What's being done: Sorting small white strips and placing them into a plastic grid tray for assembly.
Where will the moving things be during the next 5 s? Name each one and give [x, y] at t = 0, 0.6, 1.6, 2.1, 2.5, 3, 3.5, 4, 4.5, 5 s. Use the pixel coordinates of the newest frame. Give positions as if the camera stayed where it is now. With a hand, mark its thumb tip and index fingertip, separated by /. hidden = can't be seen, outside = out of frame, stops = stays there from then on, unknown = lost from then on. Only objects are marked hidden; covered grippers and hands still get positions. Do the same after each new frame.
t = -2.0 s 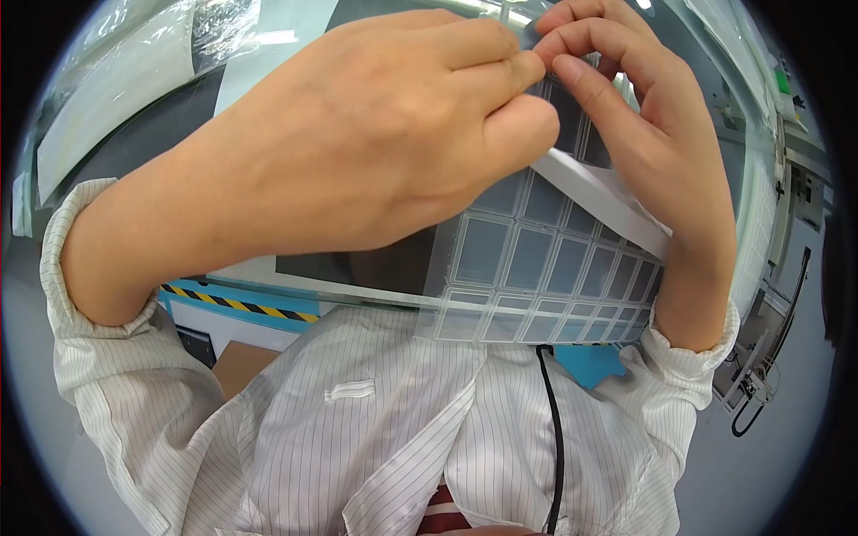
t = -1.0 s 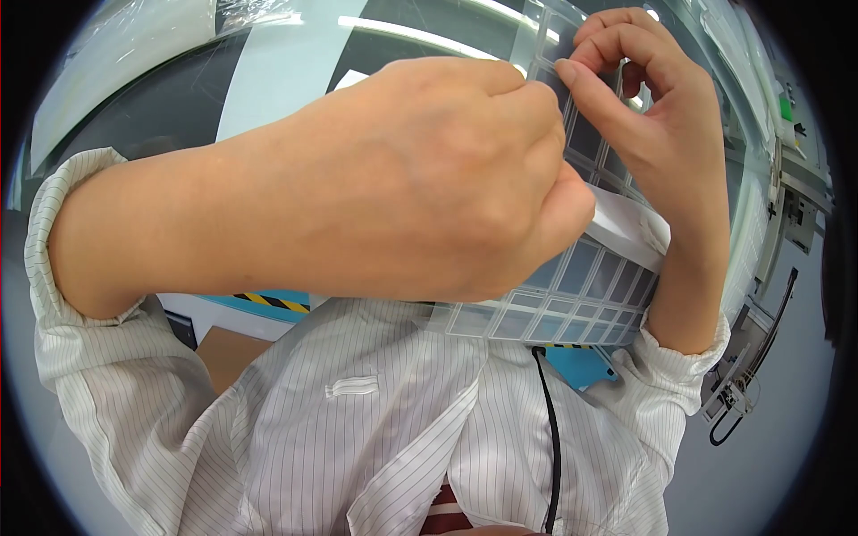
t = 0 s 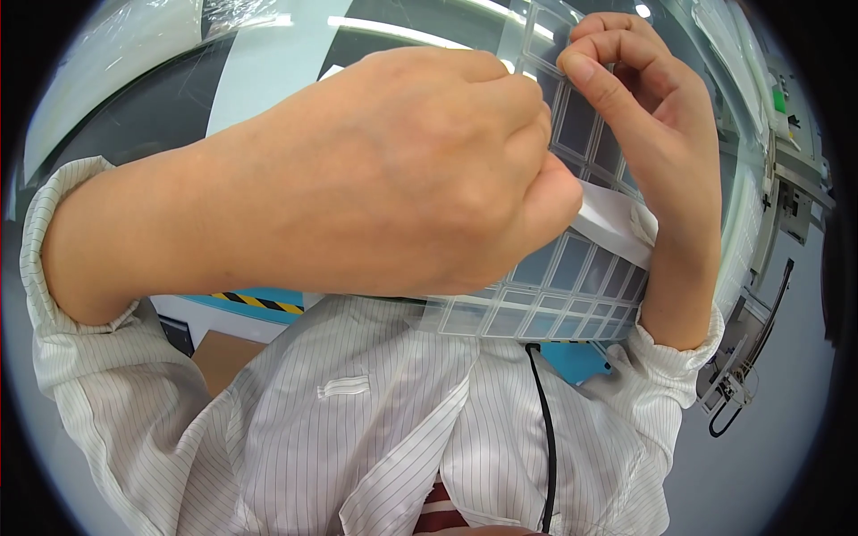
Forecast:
long white backing paper strip: [594, 212] [592, 208] [583, 178] [610, 210] [601, 215] [598, 228] [605, 217] [606, 216] [587, 213] [603, 151]
clear plastic grid tray: [566, 194] [566, 194] [566, 194] [566, 194] [566, 194] [578, 209] [574, 187] [576, 181] [577, 190] [598, 206]
left hand: [463, 182]/[468, 162] [465, 182]/[480, 155] [525, 135]/[514, 91] [487, 180]/[494, 166] [474, 188]/[486, 166] [505, 197]/[507, 168] [512, 193]/[513, 172] [525, 187]/[517, 177] [517, 169]/[532, 153] [581, 136]/[563, 109]
right hand: [578, 66]/[575, 70] [621, 100]/[611, 97] [569, 87]/[571, 72] [585, 73]/[585, 73] [592, 50]/[597, 40] [614, 109]/[607, 91] [604, 125]/[607, 110] [600, 141]/[623, 114] [613, 87]/[629, 70] [632, 177]/[638, 157]

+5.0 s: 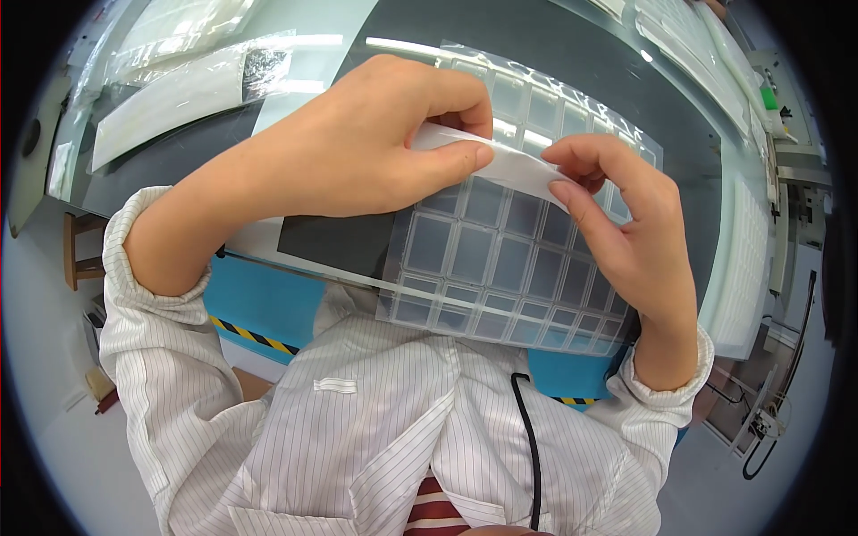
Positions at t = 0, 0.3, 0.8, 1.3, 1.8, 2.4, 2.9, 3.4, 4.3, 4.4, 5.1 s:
long white backing paper strip: [513, 167] [520, 174] [563, 266] [580, 253] [580, 254] [587, 234] [586, 263] [587, 258] [567, 220] [568, 219] [577, 263]
clear plastic grid tray: [515, 216] [515, 216] [521, 213] [539, 215] stops
left hand: [478, 156]/[466, 140] [487, 160]/[463, 163] [506, 233]/[521, 224] [509, 217]/[537, 203] [513, 218]/[545, 204] [525, 197]/[540, 183] [526, 230]/[527, 211] [522, 227]/[537, 208] [547, 199]/[538, 193] [544, 194]/[533, 190] [519, 223]/[525, 221]
right hand: [559, 188]/[557, 166] [557, 186]/[562, 170] [599, 150]/[605, 154] [591, 157]/[595, 161] [592, 153]/[593, 157] [599, 156]/[592, 154] [591, 164]/[595, 158] [582, 136]/[597, 127] [591, 222]/[593, 207] [589, 223]/[590, 206] [646, 163]/[646, 171]

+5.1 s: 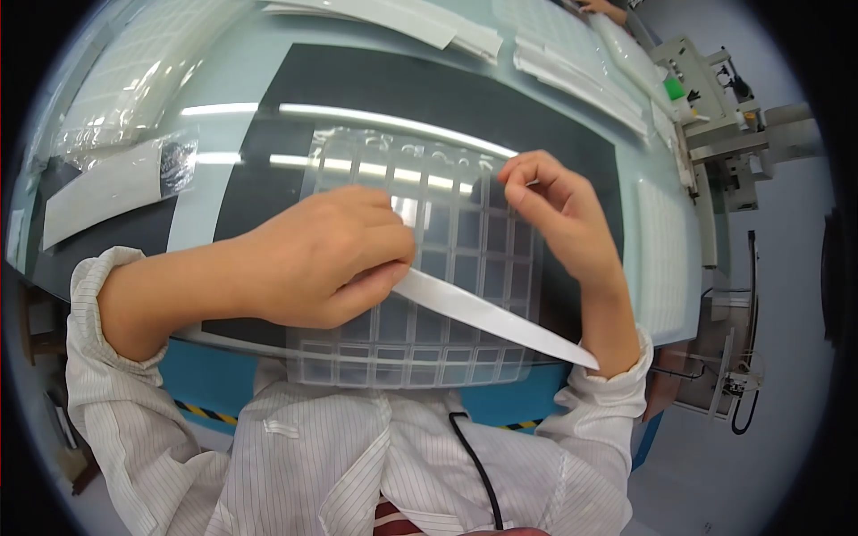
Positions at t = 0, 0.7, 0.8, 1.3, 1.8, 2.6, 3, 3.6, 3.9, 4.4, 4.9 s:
long white backing paper strip: [442, 296] [480, 298] [477, 295] [474, 294] [479, 298] [483, 295] [483, 316] [483, 313] [479, 312] [475, 310] [481, 271]
clear plastic grid tray: [416, 255] [416, 255] [416, 255] [416, 255] [416, 255] [416, 255] [416, 255] [416, 255] [414, 257] [418, 258] [437, 229]
left hand: [385, 271]/[389, 269] [425, 271]/[443, 259] [426, 270]/[443, 257] [423, 272]/[434, 260] [430, 274]/[436, 258] [435, 269]/[436, 252] [433, 296]/[432, 279] [435, 290]/[434, 274] [436, 283]/[444, 267] [432, 282]/[437, 266] [432, 234]/[436, 221]
right hand: [507, 192]/[510, 199] [489, 205]/[494, 206] [487, 207]/[493, 207] [483, 203]/[490, 204] [486, 205]/[489, 206] [488, 216]/[489, 208] [486, 210]/[490, 209] [475, 193]/[487, 184] [519, 160]/[518, 145] [509, 168]/[512, 161] [535, 116]/[538, 106]

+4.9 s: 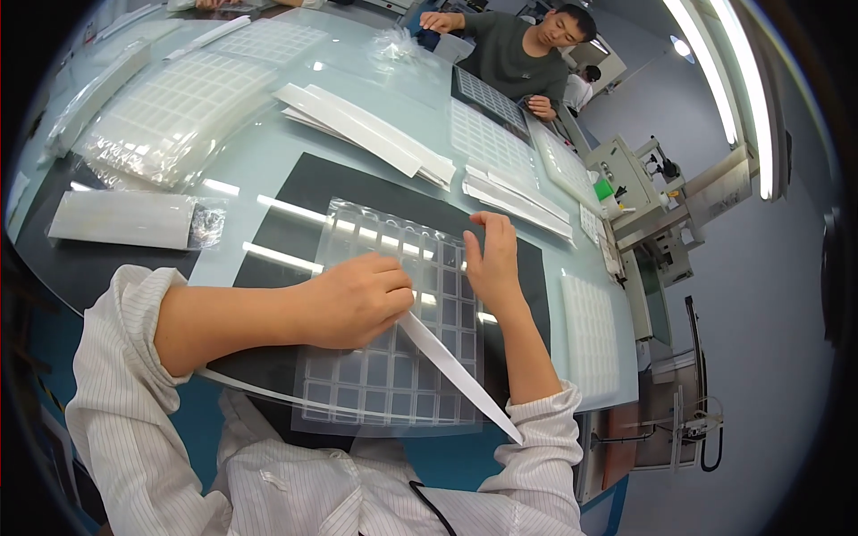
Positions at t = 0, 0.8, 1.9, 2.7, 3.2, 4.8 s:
long white backing paper strip: [430, 346] [398, 339] [405, 307] [402, 302] [398, 292] [394, 315]
clear plastic grid tray: [395, 318] [381, 328] stops
left hand: [394, 318]/[398, 308] [390, 322]/[381, 325] [359, 299]/[373, 284] [361, 286]/[371, 275] [371, 279]/[363, 267] [371, 300]/[351, 308]
right hand: [475, 230]/[477, 222] [412, 334]/[413, 323] [401, 245]/[402, 248] [398, 247]/[400, 246] [400, 252]/[397, 247] [408, 315]/[407, 300]

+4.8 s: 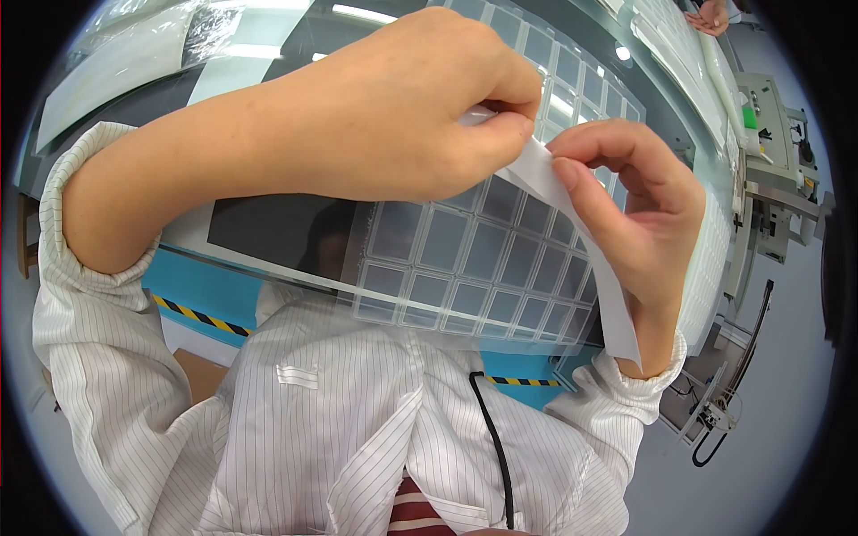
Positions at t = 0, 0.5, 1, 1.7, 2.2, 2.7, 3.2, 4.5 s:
long white backing paper strip: [539, 174] [529, 222] [527, 221] [537, 208] [551, 227] [548, 223] [536, 193] [565, 211]
clear plastic grid tray: [499, 192] [499, 192] [499, 192] [499, 192] [499, 192] [499, 192] [499, 192] [508, 173]
left hand: [506, 139]/[463, 144] [462, 181]/[477, 171] [443, 182]/[467, 173] [467, 163]/[478, 146] [455, 195]/[466, 173] [452, 199]/[457, 180] [496, 157]/[478, 146] [499, 174]/[521, 164]
right hand: [556, 179]/[561, 155] [558, 111]/[554, 113] [542, 114]/[542, 113] [554, 109]/[537, 115] [535, 123]/[537, 119] [521, 106]/[538, 94] [543, 189]/[542, 151] [567, 128]/[567, 130]

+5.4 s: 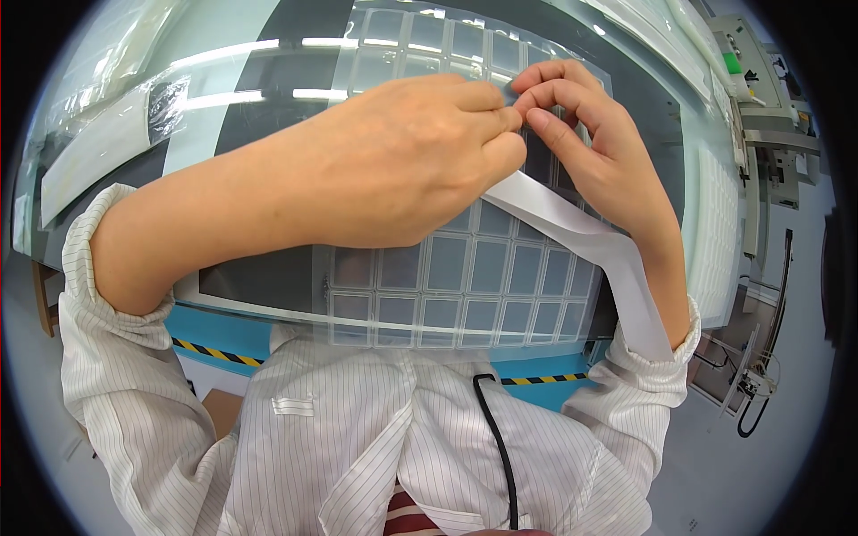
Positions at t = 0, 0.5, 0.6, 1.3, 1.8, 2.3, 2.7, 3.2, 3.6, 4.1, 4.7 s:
long white backing paper strip: [536, 205] [538, 218] [538, 220] [540, 216] [547, 208] [548, 210] [548, 207] [542, 209] [530, 206] [502, 198] [538, 234]
left hand: [456, 172]/[477, 152] [436, 211]/[461, 194] [435, 212]/[458, 196] [437, 211]/[455, 197] [442, 200]/[462, 187] [442, 202]/[466, 188] [443, 202]/[467, 186] [445, 198]/[468, 182] [456, 183]/[475, 171] [466, 173]/[450, 178] [455, 223]/[474, 217]
right hand: [533, 118]/[523, 118] [523, 128]/[530, 123] [525, 129]/[532, 124] [526, 121]/[521, 108] [538, 124]/[527, 110] [532, 122]/[534, 116] [534, 123]/[536, 114] [515, 108]/[527, 87] [529, 102]/[530, 89] [514, 186]/[515, 171] [533, 154]/[537, 150]

